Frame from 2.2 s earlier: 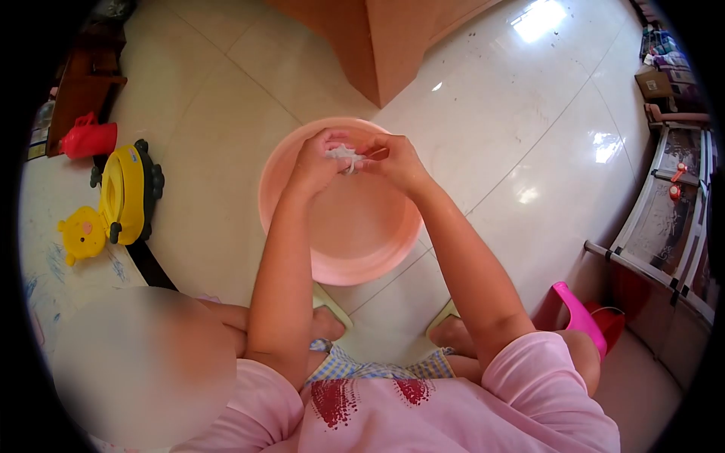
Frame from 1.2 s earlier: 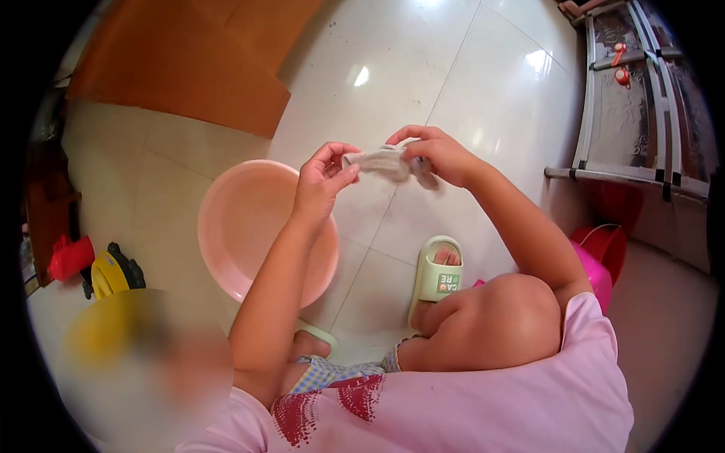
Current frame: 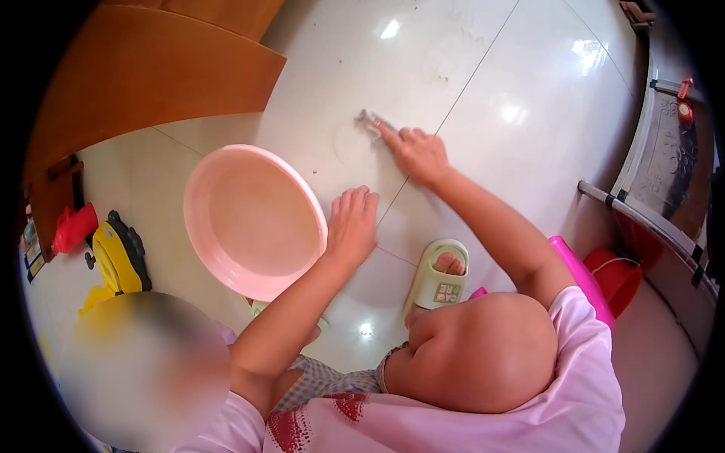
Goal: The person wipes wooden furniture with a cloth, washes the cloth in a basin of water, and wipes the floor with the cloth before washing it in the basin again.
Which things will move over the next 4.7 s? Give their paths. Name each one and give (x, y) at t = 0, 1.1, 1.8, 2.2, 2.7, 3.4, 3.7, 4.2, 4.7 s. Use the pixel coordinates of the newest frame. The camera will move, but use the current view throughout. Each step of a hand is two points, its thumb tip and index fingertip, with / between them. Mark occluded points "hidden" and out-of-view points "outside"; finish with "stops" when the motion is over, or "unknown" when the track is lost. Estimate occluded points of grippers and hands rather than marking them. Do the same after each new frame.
small grey-white cloth: (374, 125) (349, 190) (379, 84) (414, 94) (427, 68) (468, 8) (463, 70) (504, 43) outside
left hand: (369, 222)/(375, 203) (336, 220)/(340, 215) (344, 177)/(356, 169) (390, 121)/(401, 115) (372, 71)/(379, 71) (416, 45)/(423, 33) (425, 79)/(434, 69) (426, 62)/(434, 54) (410, 50)/(418, 48)
right hand: (401, 147)/(381, 125) (353, 225)/(332, 217) (384, 105)/(365, 93) (411, 124)/(387, 104) (428, 89)/(416, 68) (480, 27)/outside (467, 90)/(468, 60) (502, 52)/(517, 43) (465, 2)/outside

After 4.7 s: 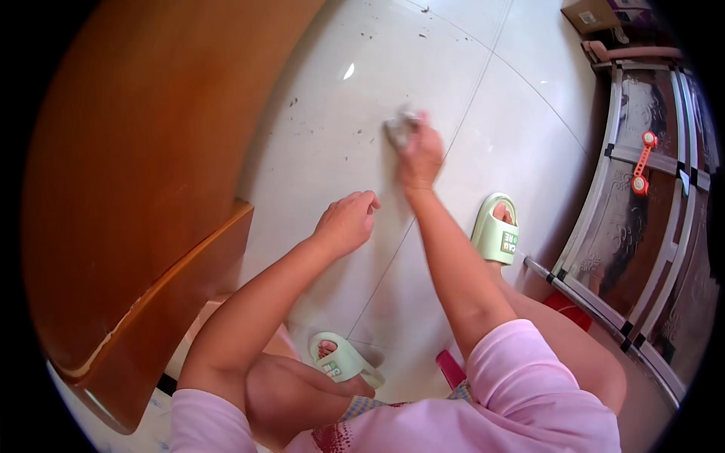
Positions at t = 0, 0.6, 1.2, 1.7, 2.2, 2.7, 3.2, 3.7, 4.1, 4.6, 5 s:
small grey-white cloth: (401, 127) (357, 117) (343, 74) (280, 106) (314, 89) (347, 131) (338, 215) (283, 384) (248, 437) (254, 443) outside
purple trash bin with plastic liner: (225, 421) (225, 421) (225, 421) (225, 421) (225, 421) (225, 421) (225, 421) (225, 421) (225, 421) (221, 425) outside
left hand: (362, 216)/(370, 208) (339, 218)/(344, 211) (324, 226)/(328, 219) (320, 236)/(324, 232) (326, 229)/(329, 221) (325, 265)/(329, 259) (326, 281)/(319, 269) (287, 431)/(289, 427) (240, 443)/(244, 440) (243, 450)/(244, 445) outside
right hand: (414, 132)/(421, 110) (371, 129)/(361, 104) (352, 94)/(339, 68) (283, 112)/(266, 106) (335, 97)/(309, 84) (360, 141)/(339, 128) (343, 208)/(337, 195) (282, 383)/(274, 386) (246, 436)/(247, 437) (249, 443)/(250, 441) outside

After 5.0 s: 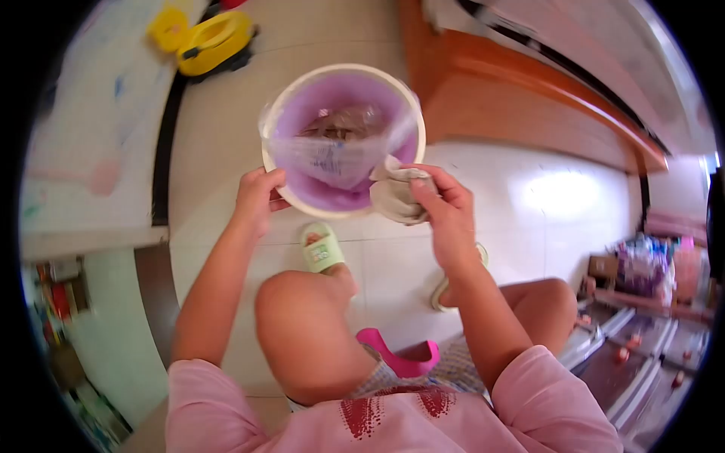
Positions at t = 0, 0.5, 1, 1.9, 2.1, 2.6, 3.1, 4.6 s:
small grey-white cloth: (399, 193) (482, 246) (474, 238) (415, 196) (382, 155) (388, 171) (476, 200) (469, 184)
pink plastic basin: (333, 155) (333, 155) (333, 155) (293, 182) stops
purple trash bin with plastic liner: (342, 142) (451, 217) (444, 196) (393, 142) (370, 109) (365, 106) stops
left hand: (282, 173)/(288, 170) (425, 181)/(419, 177) (361, 214)/(360, 218) (266, 221)/(270, 228) (258, 223)/(262, 228) (273, 204)/(264, 198) (423, 202)/(426, 199) (390, 172)/(392, 158)
right hand: (417, 180)/(405, 168) (491, 242)/(484, 237) (480, 221)/(485, 227) (427, 177)/(425, 176) (394, 140)/(400, 143) (397, 155)/(399, 165) (474, 196)/(475, 197) (471, 190)/(474, 178)

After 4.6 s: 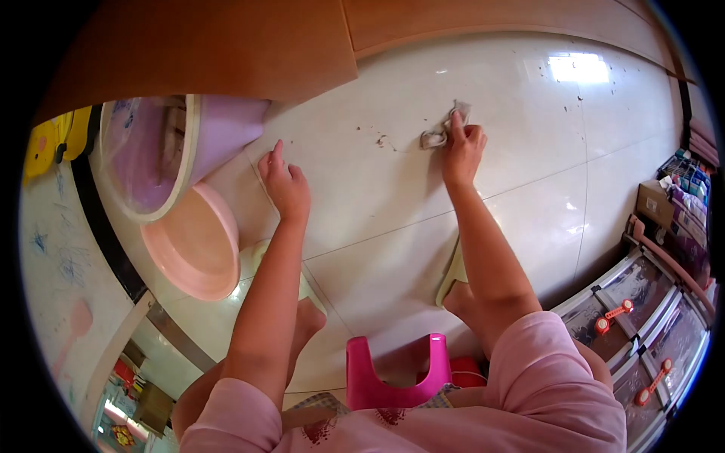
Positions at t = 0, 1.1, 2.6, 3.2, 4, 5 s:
small grey-white cloth: (445, 127) (320, 155) (104, 148) (100, 176) (84, 177) (230, 255)
left hand: (289, 167)/(282, 143) (295, 202)/(291, 188) (133, 216)/(136, 196) (85, 166)/(85, 153) (55, 172)/(58, 160) (171, 236)/(172, 226)
right hand: (452, 136)/(452, 115) (327, 164)/(316, 137) (110, 142)/(108, 145) (90, 154)/(87, 141) (102, 179)/(102, 143) (285, 220)/(282, 198)

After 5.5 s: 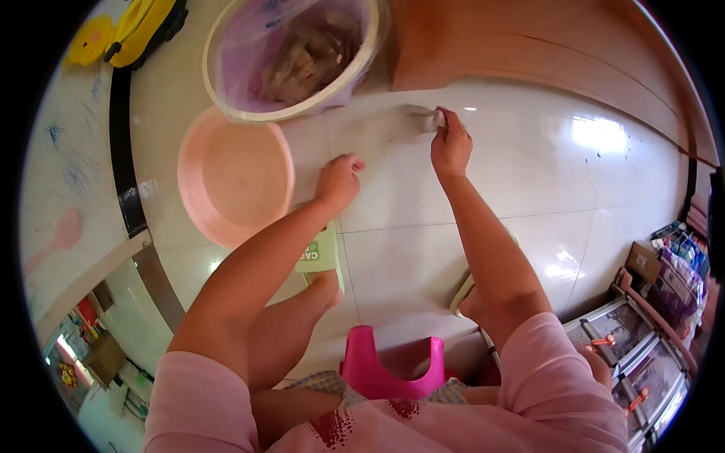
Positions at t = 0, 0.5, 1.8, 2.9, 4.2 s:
small grey-white cloth: (436, 120) (390, 117) (392, 171) (307, 2) (249, 179)
left hand: (348, 174)/(360, 167) (335, 152)/(340, 135) (334, 175)/(339, 161) (222, 234)/(231, 215) (232, 186)/(231, 183)
right hand: (435, 130)/(432, 117) (385, 131)/(379, 113) (392, 184)/(380, 174) outside (258, 160)/(263, 152)

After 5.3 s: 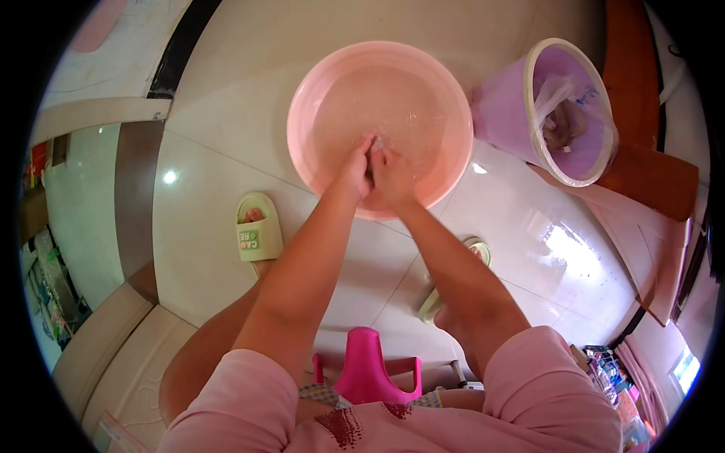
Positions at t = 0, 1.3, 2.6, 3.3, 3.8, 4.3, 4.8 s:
small grey-white cloth: (374, 159) (382, 162) (371, 147) (379, 157) (396, 101) (383, 123) (402, 119)
left hand: (366, 132)/(379, 132) (368, 160)/(362, 159) (364, 132)/(374, 127) (365, 186)/(369, 176) (386, 114)/(388, 103) (377, 122)/(377, 130) (357, 90)/(354, 89)
right hand: (374, 152)/(375, 155) (402, 148)/(405, 143) (368, 148)/(371, 143) (397, 149)/(398, 149) (407, 90)/(404, 100) (380, 105)/(366, 97) (386, 95)/(377, 98)

